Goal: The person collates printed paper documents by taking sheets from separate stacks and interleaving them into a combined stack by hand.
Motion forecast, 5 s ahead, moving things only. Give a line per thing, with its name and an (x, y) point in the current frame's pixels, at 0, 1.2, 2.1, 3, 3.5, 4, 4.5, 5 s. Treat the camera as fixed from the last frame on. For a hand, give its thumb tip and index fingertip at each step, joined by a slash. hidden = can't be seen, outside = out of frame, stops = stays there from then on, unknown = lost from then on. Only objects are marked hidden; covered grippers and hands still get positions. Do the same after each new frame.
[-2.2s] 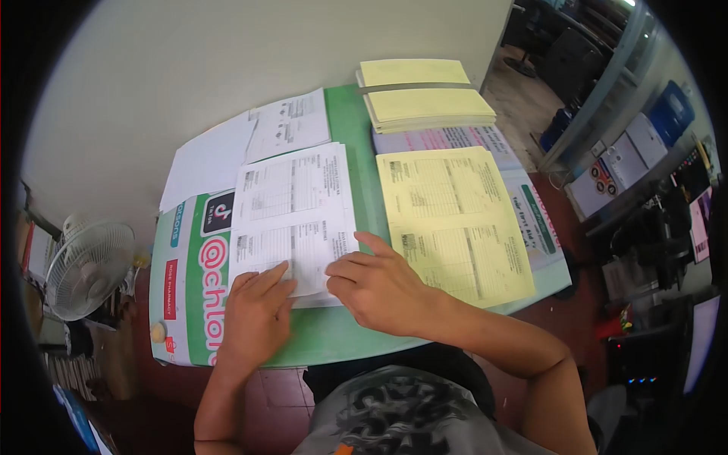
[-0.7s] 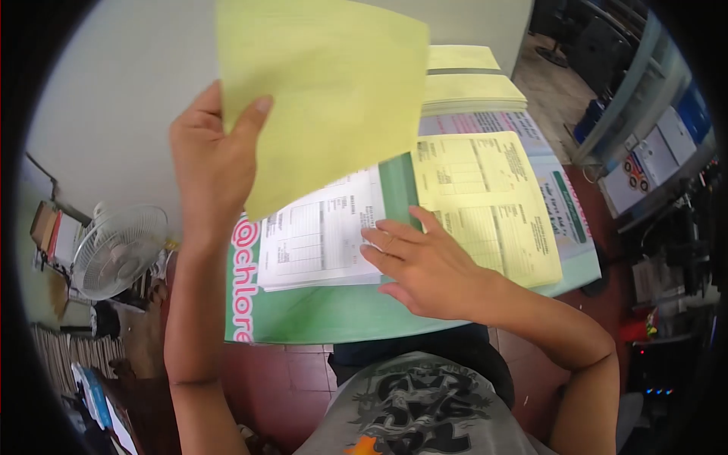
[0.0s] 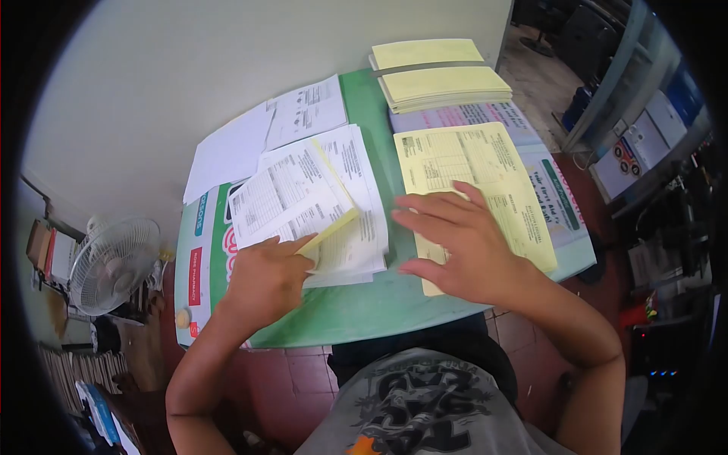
bunch of white and yellow printed forms: (290, 205) (486, 148) (352, 188) (459, 182) (463, 186) (272, 102) (310, 190) (297, 167)
left hand: (308, 276)/(307, 263) (483, 141)/(480, 138) (332, 233)/(320, 237) (477, 241)/(491, 227) (499, 248)/(494, 240) (216, 77)/(195, 13) (298, 274)/(307, 240) (259, 222)/(264, 217)
right hand: (411, 262)/(402, 222) (547, 196)/(550, 179) (471, 209)/(469, 171) (537, 276)/(542, 268) (552, 228)/(554, 222) (385, 273)/(373, 258) (373, 261)/(380, 257) (488, 267)/(479, 222)

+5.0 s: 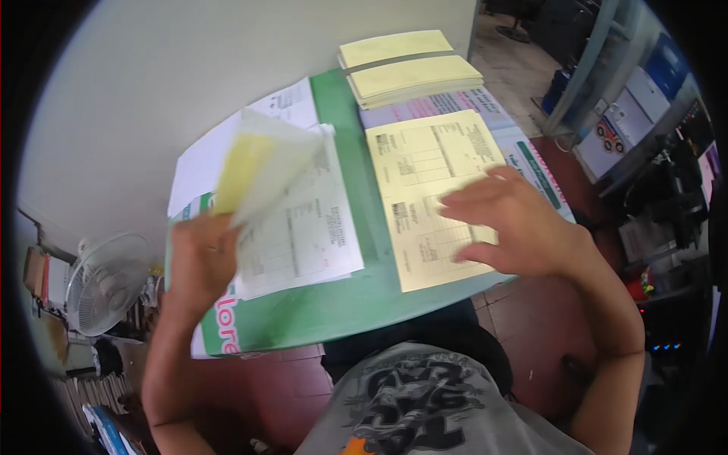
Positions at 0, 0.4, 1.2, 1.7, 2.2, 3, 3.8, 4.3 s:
bunch of white and yellow printed forms: (264, 171) (385, 100) (428, 137) (206, 92) (285, 193) (435, 174) (208, 85) (270, 200)
left hand: (233, 227)/(236, 222) (359, 184)/(396, 147) (408, 163)/(403, 159) (164, 154)/(183, 83) (258, 234)/(271, 225) (470, 259)/(467, 239) (173, 193)/(202, 144) (264, 264)/(272, 248)
right hand: (461, 253)/(447, 209) (522, 266)/(515, 258) (492, 166)/(502, 153) (367, 269)/(362, 264) (396, 229)/(389, 193) (510, 256)/(514, 245) (366, 271)/(359, 264) (355, 243)/(343, 211)

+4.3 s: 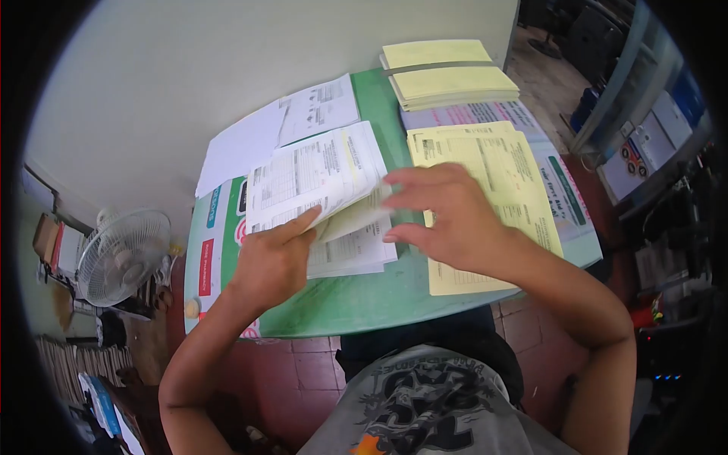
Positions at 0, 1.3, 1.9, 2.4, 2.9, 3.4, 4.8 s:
bunch of white and yellow printed forms: (313, 188) (378, 102) (311, 188) (305, 153) (467, 178) (345, 92) (317, 192)
left hand: (300, 250)/(311, 235) (323, 93)/(315, 58) (295, 255)/(309, 237) (271, 213)/(281, 190) (473, 241)/(482, 227) (291, 87)/(285, 36) (304, 254)/(313, 246)
right hand: (398, 237)/(390, 204) (419, 259)/(412, 241) (389, 254)/(390, 252) (533, 290)/(533, 265) (549, 255)/(551, 252) (407, 263)/(404, 253) (409, 237)/(400, 206)

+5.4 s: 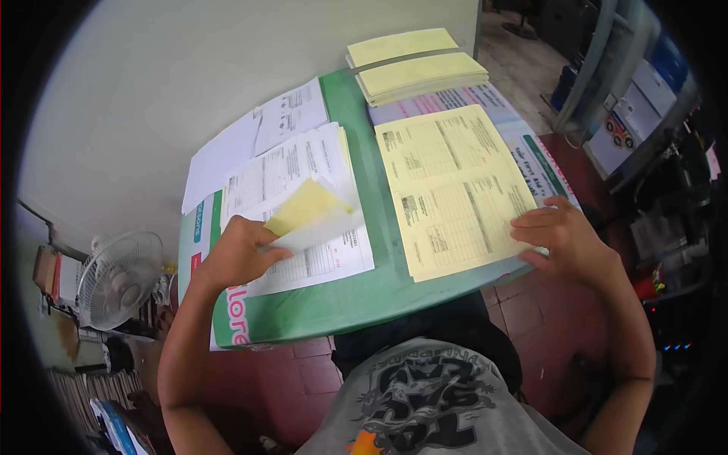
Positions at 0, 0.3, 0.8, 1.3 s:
bunch of white and yellow printed forms: (293, 193) (273, 164) (437, 144) (281, 103)
left hand: (284, 259)/(277, 246) (240, 193)/(244, 157) (448, 184)/(459, 165) (224, 56)/outside
right hand: (528, 258)/(518, 238) (529, 247)/(528, 243) (515, 186)/(517, 184) (376, 269)/(376, 266)

